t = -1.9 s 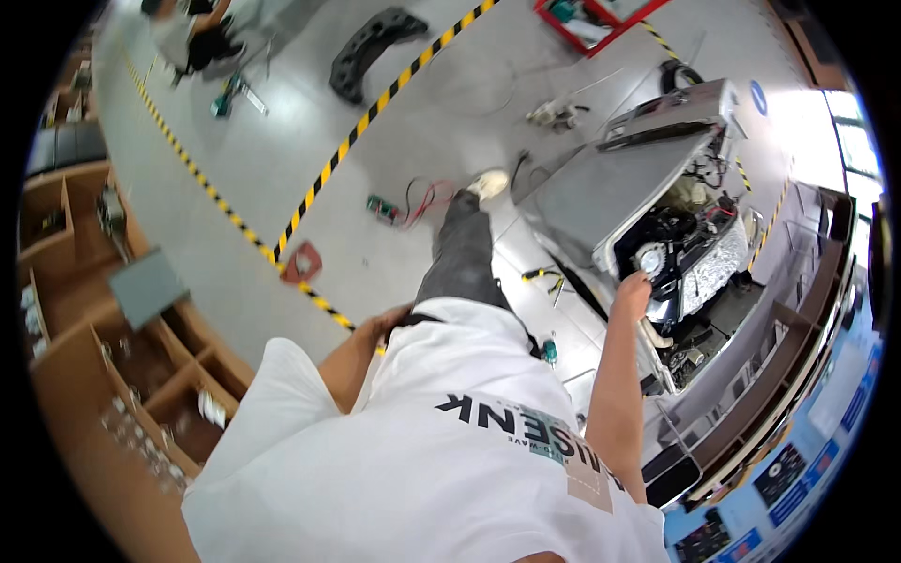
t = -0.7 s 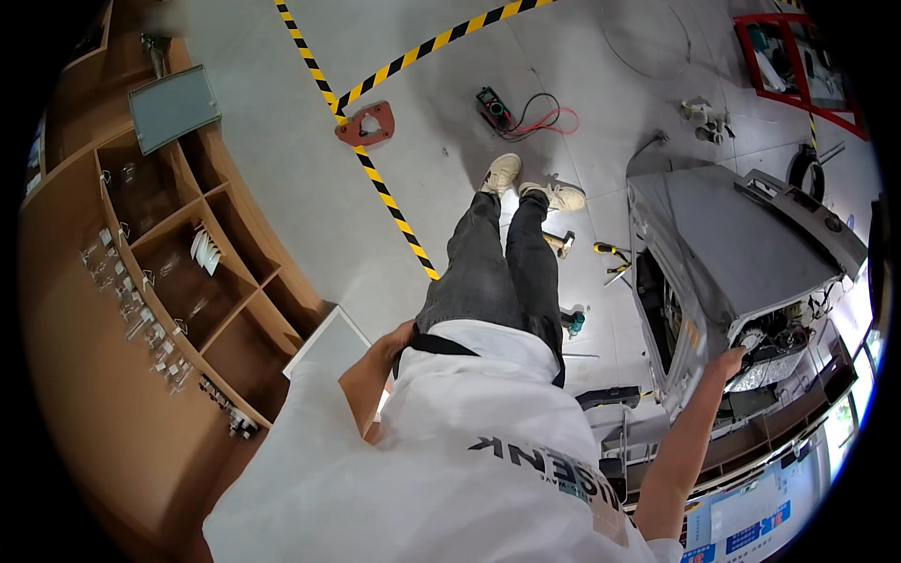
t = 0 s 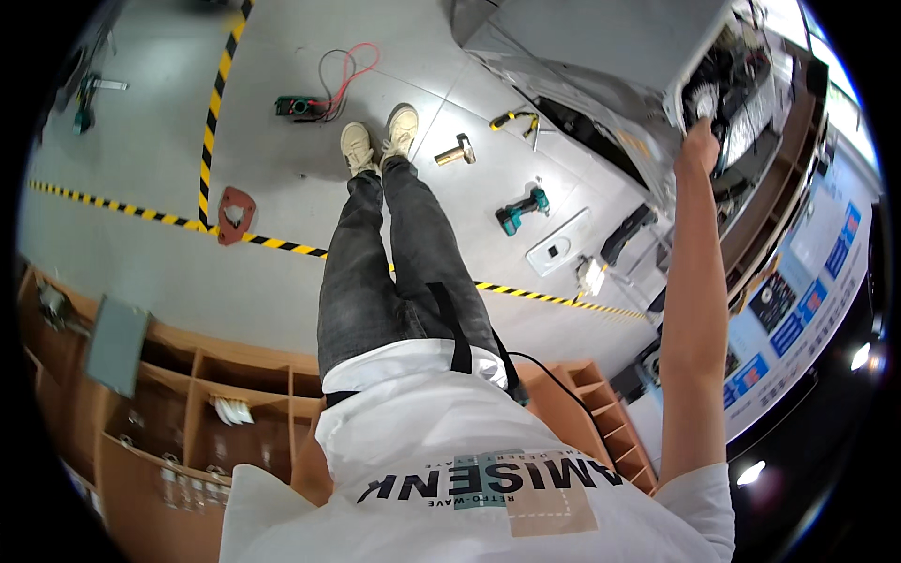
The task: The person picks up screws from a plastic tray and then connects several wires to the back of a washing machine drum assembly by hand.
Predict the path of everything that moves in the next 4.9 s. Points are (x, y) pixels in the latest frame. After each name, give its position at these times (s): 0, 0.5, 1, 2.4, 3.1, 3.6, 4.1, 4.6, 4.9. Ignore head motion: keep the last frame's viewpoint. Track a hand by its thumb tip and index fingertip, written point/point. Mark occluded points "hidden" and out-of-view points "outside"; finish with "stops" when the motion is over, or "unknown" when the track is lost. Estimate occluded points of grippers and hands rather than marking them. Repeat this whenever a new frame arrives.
left hand: (323, 346)/(340, 353) (273, 329)/(282, 338) (281, 292)/(282, 298) (671, 264)/(659, 259) (743, 243)/(734, 239) (768, 169)/(761, 168) (784, 131)/(776, 129) (782, 117)/(776, 105) (761, 136)/(756, 139)
right hand: (704, 118)/(696, 136) (694, 120)/(688, 122) (503, 298)/(506, 293) (567, 309)/(559, 306) (661, 269)/(655, 268) (704, 227)/(700, 227) (740, 170)/(735, 171) (766, 116)/(761, 116) (762, 104)/(759, 106)

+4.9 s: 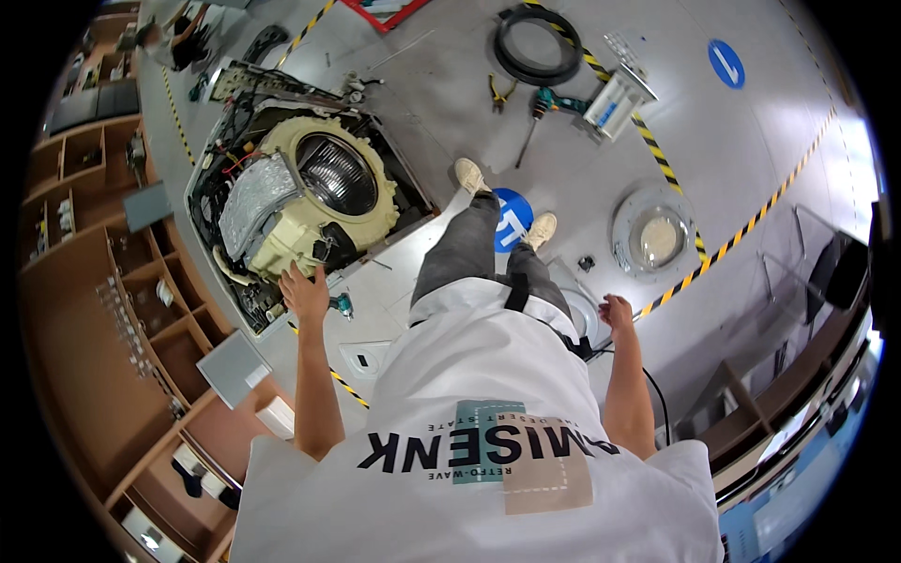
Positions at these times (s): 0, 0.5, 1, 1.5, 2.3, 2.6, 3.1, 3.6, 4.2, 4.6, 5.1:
left hand: (320, 266)/(293, 260) (339, 275)/(320, 273) (342, 278)/(323, 282) (283, 198)/(254, 222) (292, 193)/(252, 215) (289, 195)/(247, 219) (275, 207)/(236, 226) (272, 187)/(242, 201) (542, 144)/(538, 131) (520, 146)/(515, 131) (611, 137)/(604, 128)
right hand: (608, 293)/(604, 296) (598, 211)/(596, 215) (555, 130)/(557, 136) (481, 16)/(485, 21) (496, 40)/(504, 48) (587, 137)/(587, 144) (624, 298)/(623, 306) (640, 301)/(636, 307) (620, 264)/(615, 269) (564, 276)/(559, 282) (672, 230)/(668, 235)

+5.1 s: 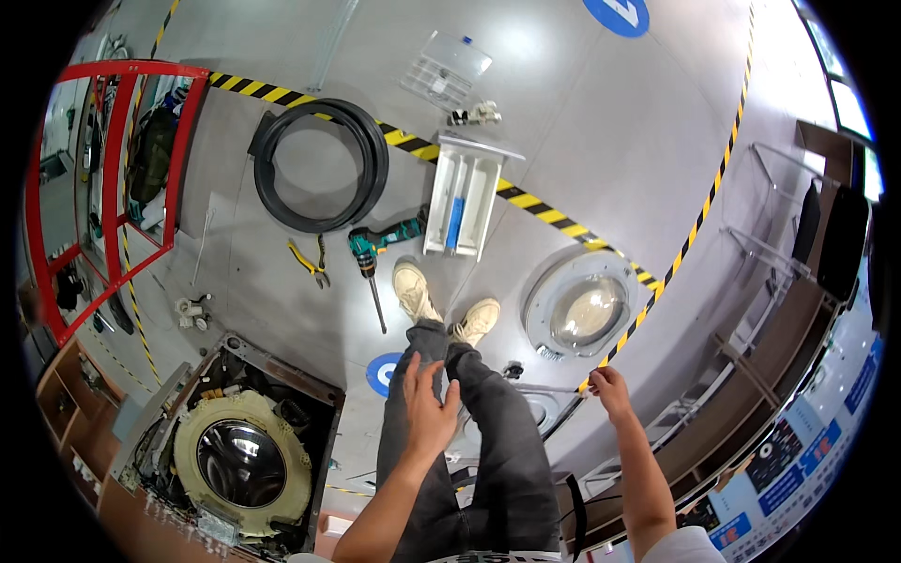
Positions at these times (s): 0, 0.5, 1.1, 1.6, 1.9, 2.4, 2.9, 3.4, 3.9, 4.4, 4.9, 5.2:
long silver bolt: hidden hidden hidden hidden hidden hidden hidden (411, 121) (402, 141) stops
left hand: (452, 381)/(438, 362) (457, 221)/(446, 211) (444, 199)/(435, 181) (458, 179)/(449, 161) (454, 180)/(445, 162) (453, 180)/(442, 164) (447, 175)/(439, 159) (386, 122)/(404, 128) (382, 123)/(407, 123) (376, 123)/(405, 122) (373, 125)/(401, 123) unknown
right hand: (594, 371)/(591, 374) (500, 132)/(502, 131) (452, 101)/(448, 95) (447, 101)/(449, 97) (447, 99)/(451, 96) (450, 100)/(452, 96) (451, 99)/(454, 96) (419, 122)/(420, 120) (434, 90)/(431, 85) (438, 93)/(441, 90) stops

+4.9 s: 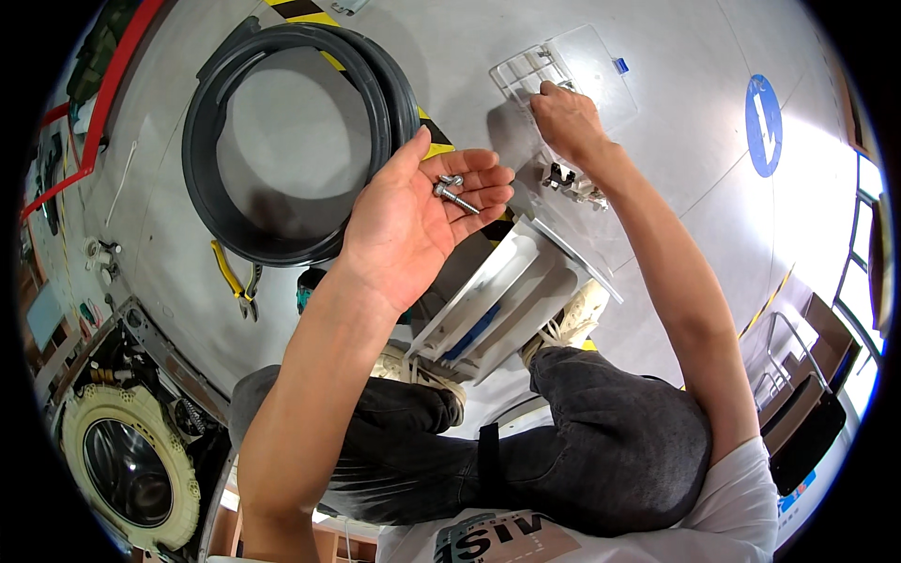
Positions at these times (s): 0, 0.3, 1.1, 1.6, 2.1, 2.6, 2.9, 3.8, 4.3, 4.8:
long silver bolt: (458, 198) (458, 198) (459, 197) (461, 195) (463, 198) (459, 205) (459, 206) (471, 225) hidden hidden
short silver screws: (450, 180) (451, 179) (452, 177) (454, 174) (455, 169) (452, 176) (451, 176) (468, 202) hidden hidden
right hand: (545, 111)/(548, 114) (541, 111)/(547, 113) (537, 115)/(542, 113) (541, 117)/(546, 116) (546, 114)/(550, 118) (540, 117)/(546, 120) (544, 122)/(544, 126) (531, 238)/(527, 216) (620, 442)/(621, 437) unknown

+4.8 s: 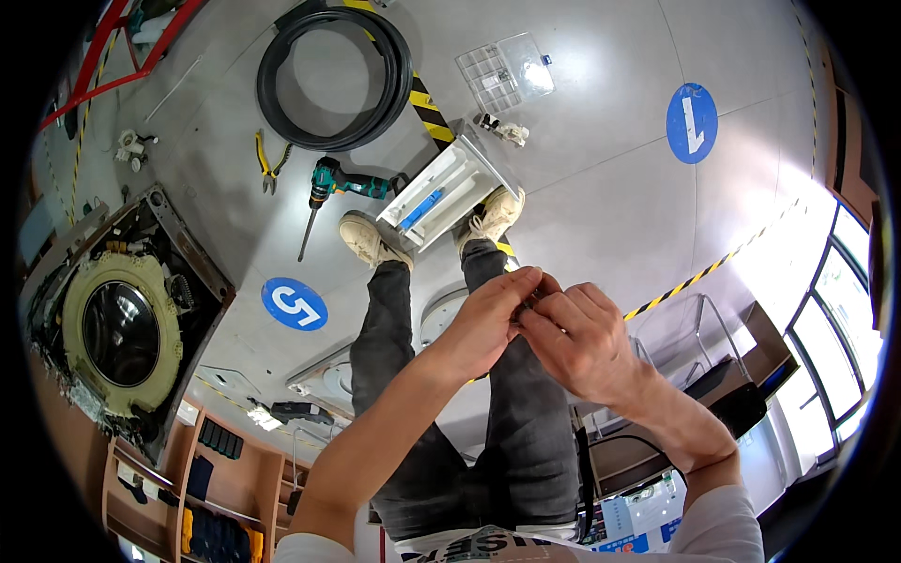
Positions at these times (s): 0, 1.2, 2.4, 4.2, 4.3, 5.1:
long silver bolt: hidden (483, 464) outside (52, 387) (52, 388) (59, 396)
short silver screws: hidden (467, 446) hidden hidden hidden (106, 428)
left hand: (529, 272)/(555, 289) (440, 418)/(507, 428) (187, 541)/(190, 544) (84, 386)/(92, 398) stops
right hand: (535, 332)/(528, 317) (512, 479)/(518, 474) outside/(158, 560) (51, 390)/(50, 383) (51, 391)/(50, 384) (57, 398)/(56, 394)

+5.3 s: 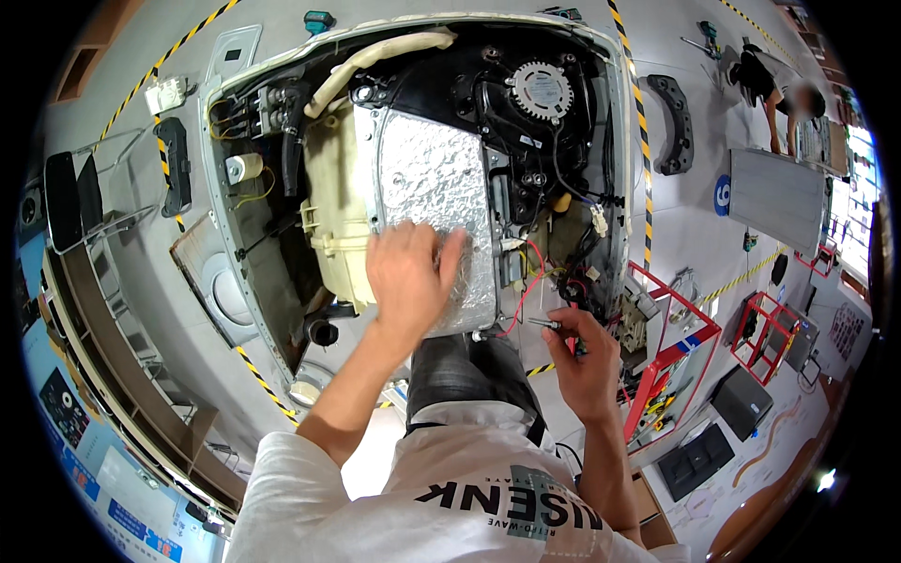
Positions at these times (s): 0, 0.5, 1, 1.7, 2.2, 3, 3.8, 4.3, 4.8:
long silver bolt: (546, 324) (548, 319) (552, 302) (554, 332) (540, 196) (538, 180) (535, 175) (531, 176) hidden
left hand: (458, 233)/(432, 252) (441, 127)/(417, 139) (435, 129)/(412, 144) (434, 111)/(404, 135) (441, 107)/(410, 122) (453, 105)/(422, 124) (454, 105)/(423, 121) (454, 106)/(424, 120) (447, 102)/(418, 118)
right hand: (548, 332)/(556, 318) (548, 329)/(557, 315) (554, 311)/(563, 298) (553, 342)/(561, 330) (545, 208)/(552, 193) (545, 186)/(550, 175) (542, 179)/(545, 165) (539, 178)/(542, 169) (534, 177)/(543, 170)

